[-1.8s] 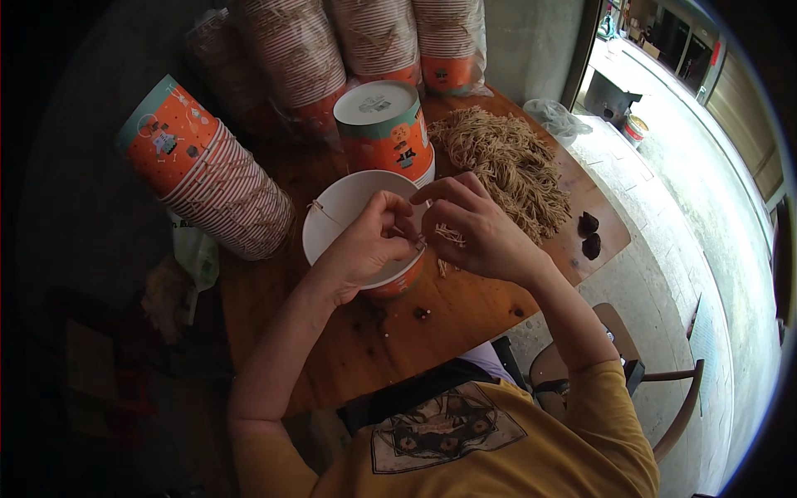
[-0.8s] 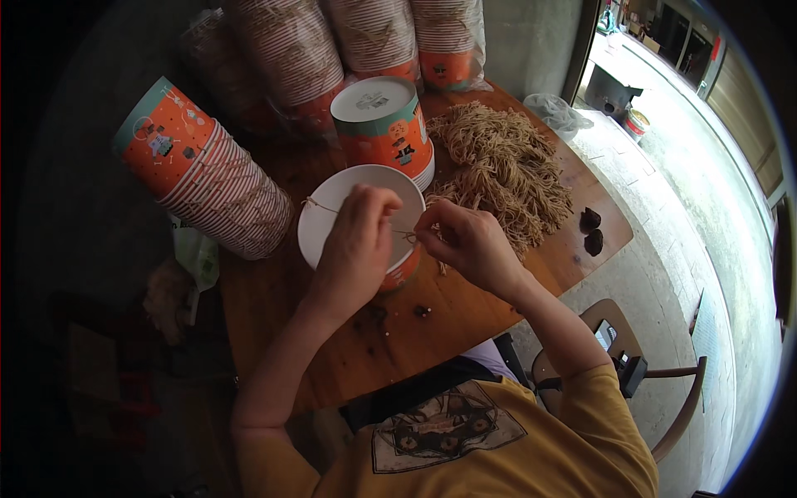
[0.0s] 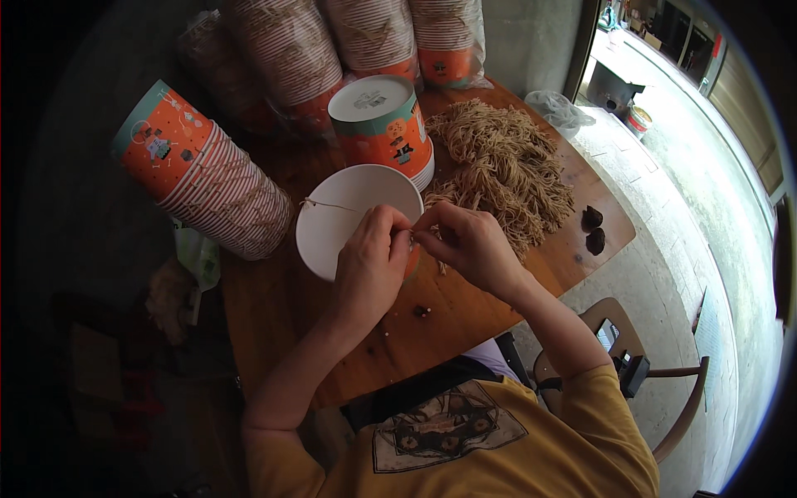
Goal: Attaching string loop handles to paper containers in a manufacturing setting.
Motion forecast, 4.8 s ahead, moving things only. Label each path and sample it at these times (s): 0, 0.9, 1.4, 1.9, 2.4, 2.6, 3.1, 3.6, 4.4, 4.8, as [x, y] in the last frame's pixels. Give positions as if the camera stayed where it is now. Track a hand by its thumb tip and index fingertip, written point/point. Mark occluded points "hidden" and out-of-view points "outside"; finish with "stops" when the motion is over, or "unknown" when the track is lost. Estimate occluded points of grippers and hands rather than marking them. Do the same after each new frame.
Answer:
orange paper bucket with teal base: [359, 225] [357, 225] [357, 224] [359, 222] [362, 223] [360, 225] [362, 223] [365, 224] [346, 230] [307, 251]
tan twine string: [410, 233] [397, 225] [398, 223] [397, 221] [409, 228] [412, 230] [418, 231] [422, 233] [407, 227] [367, 263]
left hand: [404, 231]/[401, 224] [403, 235]/[398, 214] [404, 230]/[398, 212] [408, 231]/[402, 214] [414, 234]/[404, 208] [419, 238]/[413, 211] [417, 233]/[415, 213] [419, 234]/[417, 220] [387, 273]/[379, 255] [386, 271]/[382, 254]
right hand: [421, 237]/[426, 229] [427, 239]/[427, 233] [428, 235]/[427, 226] [424, 237]/[426, 225] [429, 242]/[433, 231] [428, 241]/[433, 230] [439, 230]/[439, 230] [452, 227]/[446, 228] [431, 230]/[422, 219] [386, 261]/[372, 251]

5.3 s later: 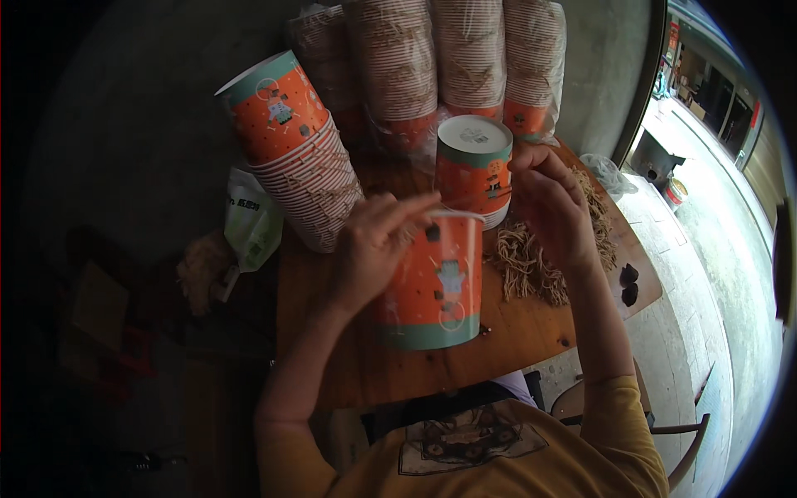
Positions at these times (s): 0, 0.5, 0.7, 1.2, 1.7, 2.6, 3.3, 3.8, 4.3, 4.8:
orange paper bucket with teal base: [432, 279] [329, 64] [248, 43] [264, 71] [269, 103] stops
orange paper bucket with teal base: [473, 163] [473, 163] [473, 163] [473, 163] [470, 156] [515, 99] [499, 187] [474, 191] [450, 211] [444, 230]
left hand: [423, 221]/[430, 195] [207, 31]/outside [280, 54]/outside [267, 77]/[207, 46] [273, 142]/[220, 124] [459, 145]/[467, 123] [437, 197]/[455, 185] [428, 239]/[441, 213] [380, 206]/[403, 200] [389, 231]/[404, 234]
right hand: [533, 184]/[514, 167] outside/[399, 8] outside [440, 150]/[443, 107] [456, 137]/[461, 118] [572, 91]/[557, 71] [566, 192]/[551, 164] [539, 171]/[513, 165] [491, 275]/[501, 233] [486, 270]/[476, 253]

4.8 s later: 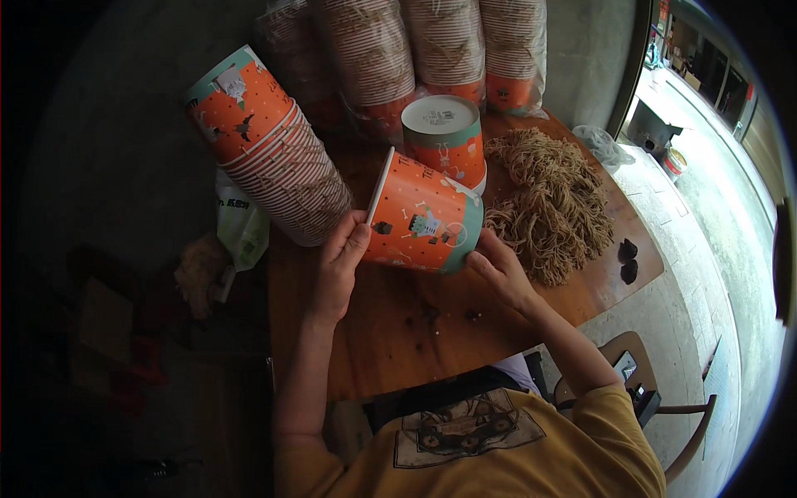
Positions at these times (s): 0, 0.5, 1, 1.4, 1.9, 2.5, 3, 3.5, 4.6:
orange paper bucket with teal base: [421, 215] [417, 232] [399, 227] [412, 222] [416, 224] [411, 221] stops
tan twine string: hidden hidden hidden hidden hidden hidden hidden [532, 166] [488, 262]
left hand: [362, 222]/[379, 223] [360, 225]/[372, 237] [408, 221]/[407, 243] [430, 226]/[428, 243] [425, 224]/[419, 243] [450, 235]/[433, 245] [453, 242]/[434, 248] [459, 241]/[439, 247] [471, 282]/[473, 293]
right hand: [470, 254]/[460, 236] [470, 254]/[458, 244] [459, 258]/[465, 248] [436, 248]/[446, 230] [543, 198]/[541, 188] [557, 205]/[560, 199] [550, 193]/[550, 177] [550, 152]/[543, 152] [526, 244]/[523, 227]

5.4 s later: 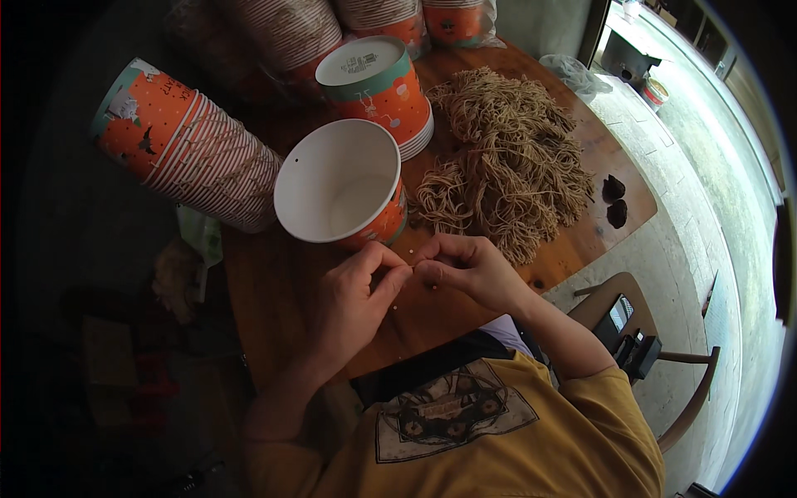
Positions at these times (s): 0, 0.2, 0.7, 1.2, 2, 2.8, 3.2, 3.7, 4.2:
orange paper bucket with teal base: [341, 186] [341, 186] [341, 186] [339, 185] [336, 185] [329, 187] [327, 189] stops
tan twine string: [412, 266] [414, 259] [416, 244] [398, 206] [368, 204] [364, 196] [363, 193] [358, 202] [356, 207]
left hand: [403, 271]/[394, 269] [403, 264]/[397, 261] [395, 254]/[387, 248] [366, 213]/[369, 194] [357, 207]/[357, 199] [345, 215]/[347, 191] [349, 217]/[353, 192] [347, 212]/[351, 197] [345, 213]/[342, 201]
right hand: [421, 270]/[418, 271] [423, 262]/[421, 262] [428, 242]/[427, 244] [399, 206]/[406, 210] [377, 206]/[374, 211] [368, 199]/[372, 200] [370, 194]/[370, 194] [366, 205]/[365, 205] [366, 208]/[367, 207]

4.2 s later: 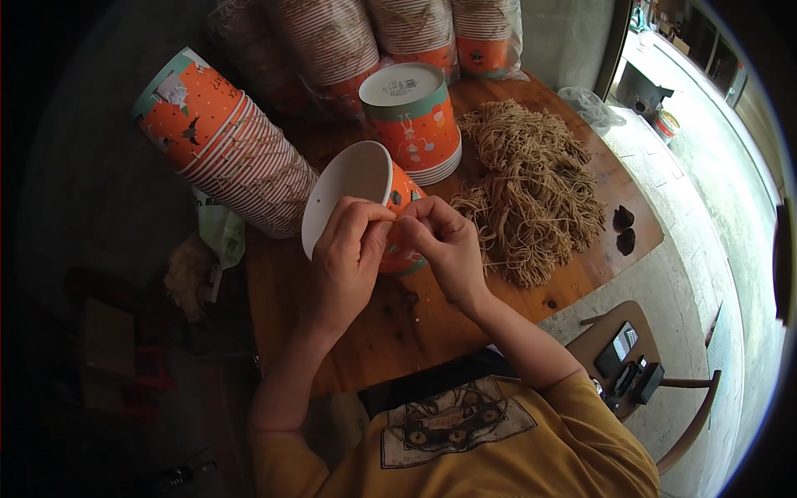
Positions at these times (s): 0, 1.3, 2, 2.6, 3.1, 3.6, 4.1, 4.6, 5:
tan twine string: [395, 220] [407, 219] [405, 206] [419, 184] [432, 189] [420, 174] [452, 176] [444, 184] [452, 189]
left hand: [384, 224]/[383, 213] [394, 222]/[406, 218] [381, 199]/[389, 205] [404, 186]/[412, 182] [417, 185]/[422, 184] [429, 176]/[436, 180] [438, 185]/[444, 188] [434, 187]/[442, 190] [431, 203]/[438, 193]
right hand: [403, 222]/[403, 221] [417, 224]/[433, 219] [443, 202]/[430, 208] [422, 196]/[422, 200] [423, 195]/[422, 200] [432, 167]/[423, 161] [466, 164]/[464, 158] [441, 209]/[443, 211] [449, 199]/[451, 188]

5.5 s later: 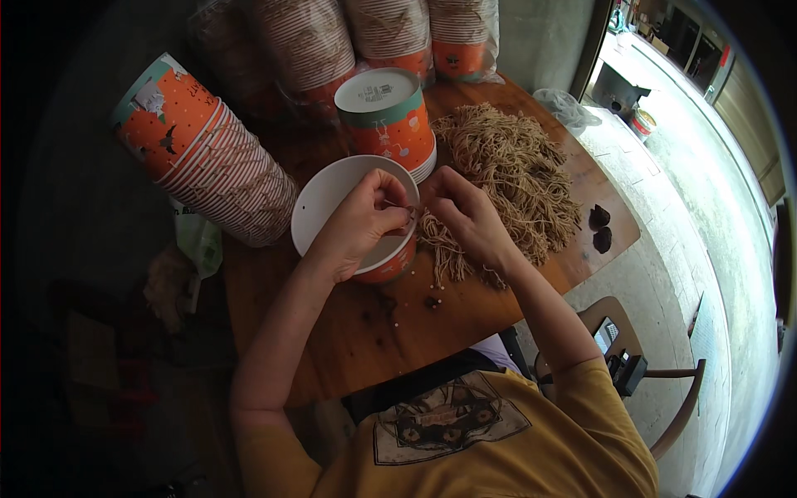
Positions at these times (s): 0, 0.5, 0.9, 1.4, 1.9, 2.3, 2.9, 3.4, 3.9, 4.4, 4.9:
left hand: [407, 214]/[404, 196] [397, 207]/[399, 195] [402, 214]/[403, 209] [405, 209]/[402, 199] [411, 204]/[406, 189] stops
right hand: [429, 206]/[428, 200] [415, 211]/[418, 203] [413, 210]/[418, 205] [419, 209]/[423, 205] [427, 207]/[428, 207] [432, 209]/[437, 200] [438, 222]/[429, 206] [428, 206]/[426, 201] [427, 203]/[431, 198] [441, 188]/[435, 190] [429, 210]/[433, 205]

